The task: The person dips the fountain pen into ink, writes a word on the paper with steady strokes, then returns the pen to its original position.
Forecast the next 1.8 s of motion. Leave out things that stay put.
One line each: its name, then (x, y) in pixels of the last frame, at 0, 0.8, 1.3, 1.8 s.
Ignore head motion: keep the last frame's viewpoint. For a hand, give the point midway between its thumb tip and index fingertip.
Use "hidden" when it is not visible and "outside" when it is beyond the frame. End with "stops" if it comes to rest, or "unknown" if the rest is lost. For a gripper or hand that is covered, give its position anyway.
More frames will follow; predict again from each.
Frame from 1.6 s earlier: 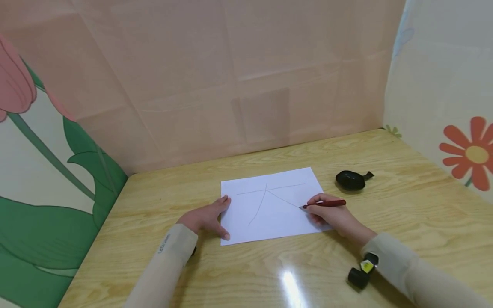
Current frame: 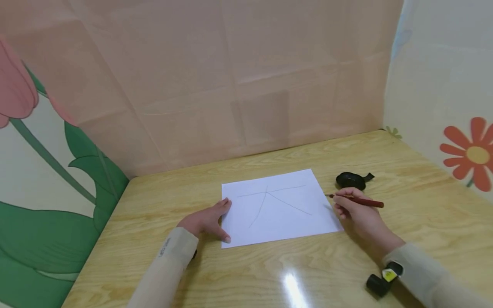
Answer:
dark red fountain pen: (355, 200) (379, 176) (381, 180) hidden
right hand: (343, 196) (393, 176) (390, 183) unknown

